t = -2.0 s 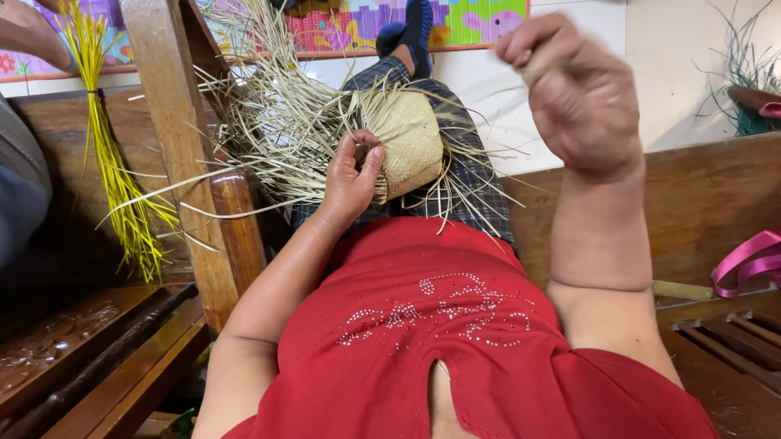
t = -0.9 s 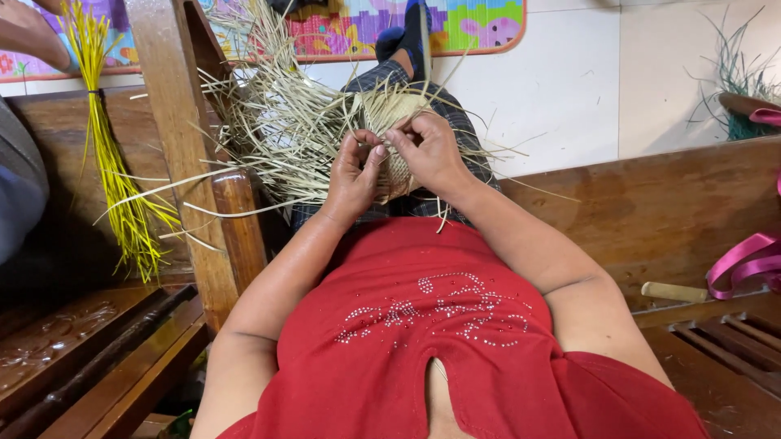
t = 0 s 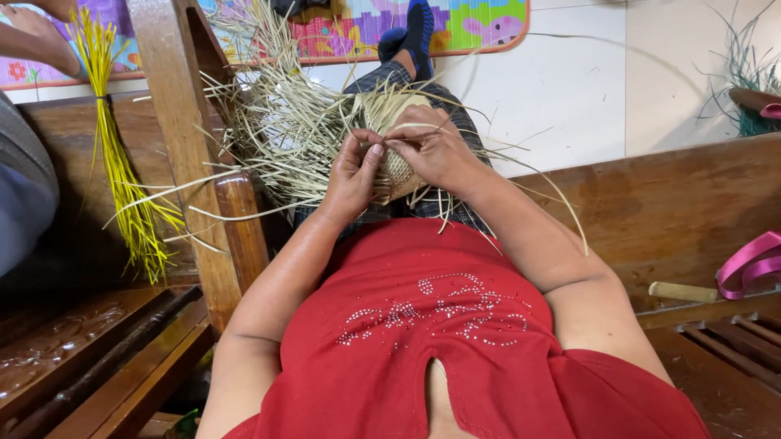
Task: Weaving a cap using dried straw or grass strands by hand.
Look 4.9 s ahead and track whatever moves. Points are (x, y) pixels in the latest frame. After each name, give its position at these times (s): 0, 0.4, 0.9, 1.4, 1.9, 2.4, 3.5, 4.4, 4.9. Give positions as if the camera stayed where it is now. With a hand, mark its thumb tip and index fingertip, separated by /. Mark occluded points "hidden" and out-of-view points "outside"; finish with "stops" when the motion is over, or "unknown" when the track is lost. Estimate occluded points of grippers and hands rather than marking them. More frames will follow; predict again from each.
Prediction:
left hand: (376, 148)/(377, 144) (370, 143)/(377, 141) (375, 146)/(377, 141) (383, 143)/(378, 137) (375, 138)/(375, 139) (370, 129)/(370, 127) (367, 134)/(366, 120) (380, 167)/(367, 158) (374, 146)/(362, 146)
right hand: (386, 142)/(386, 143) (372, 119)/(372, 119) (376, 121)/(376, 123) (364, 130)/(365, 121) (384, 133)/(389, 131) (389, 122)/(397, 125) (388, 124)/(394, 129) stops

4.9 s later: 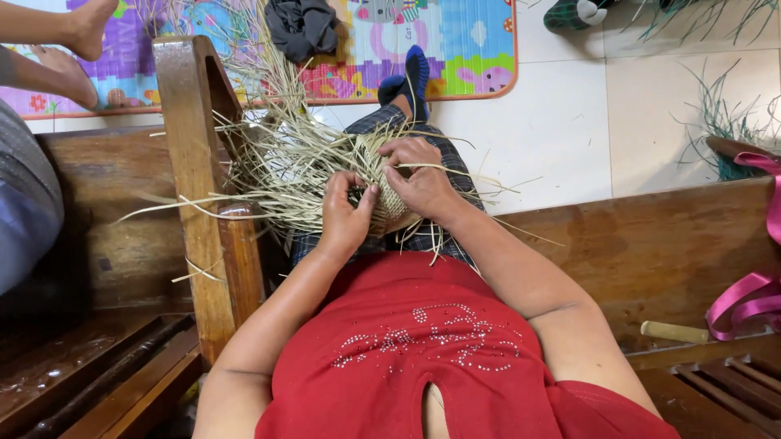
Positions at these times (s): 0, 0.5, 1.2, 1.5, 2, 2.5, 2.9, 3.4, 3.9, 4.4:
partly woven straw cap: (383, 183) (386, 181) (392, 183) (389, 185) (392, 182) (394, 183) (395, 183) (397, 178) (399, 174) (403, 173)
left hand: (373, 185)/(361, 184) (371, 182)/(366, 187) (389, 179)/(388, 160) (381, 170)/(370, 162) (379, 172)/(368, 161) (375, 176)/(365, 168) (371, 175)/(355, 158) (393, 216)/(370, 177) (390, 214)/(372, 180) (391, 209)/(378, 177)
right hand: (383, 167)/(388, 173) (383, 166)/(388, 171) (385, 166)/(390, 169) (383, 166)/(389, 172) (393, 153)/(396, 156) (529, 134)/(527, 132) (464, 145)/(452, 150) (417, 161)/(421, 139) (424, 182)/(430, 146) (416, 195)/(426, 152)

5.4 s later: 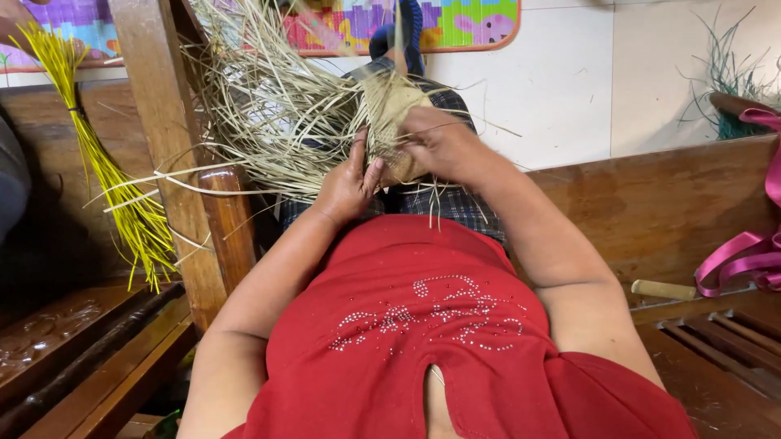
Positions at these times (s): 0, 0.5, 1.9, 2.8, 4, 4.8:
left hand: (381, 163)/(367, 131) (379, 159)/(362, 125) (362, 152)/(360, 155) (370, 161)/(373, 157) (370, 161)/(370, 157) (370, 163)/(368, 148)
right hand: (401, 145)/(402, 143) (511, 120)/(524, 101) (371, 151)/(375, 152) (435, 99)/(431, 103) (378, 123)/(371, 106) (392, 135)/(391, 142)

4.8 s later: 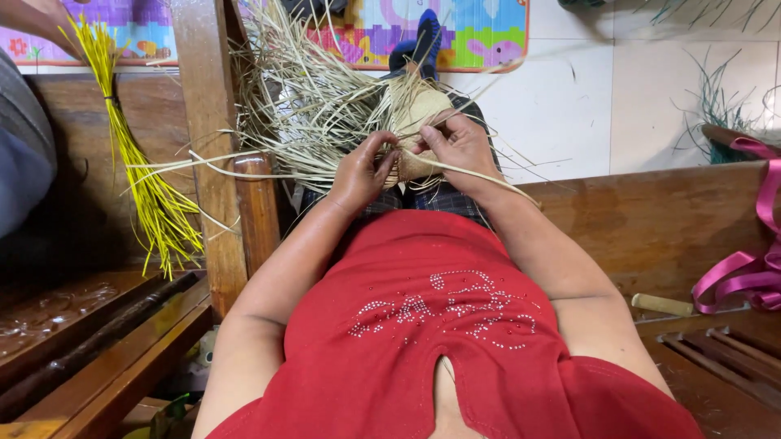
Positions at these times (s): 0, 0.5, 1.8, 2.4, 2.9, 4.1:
right hand: (421, 128)/(420, 135) (447, 116)/(444, 117) (396, 153)/(404, 147) (404, 143)/(399, 145) (397, 150)/(405, 141) (400, 155)/(412, 148)

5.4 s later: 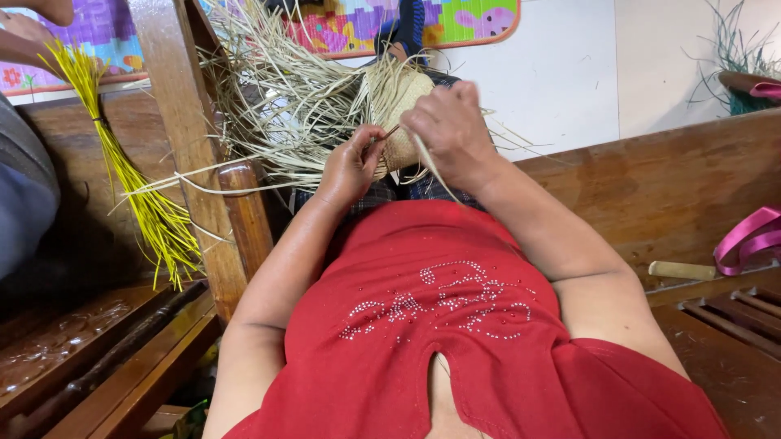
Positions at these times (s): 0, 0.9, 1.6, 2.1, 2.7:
right hand: (399, 122)/(405, 123) (373, 142)/(380, 129) (375, 142)/(379, 135) (391, 126)/(400, 127) (364, 92)/(364, 95)

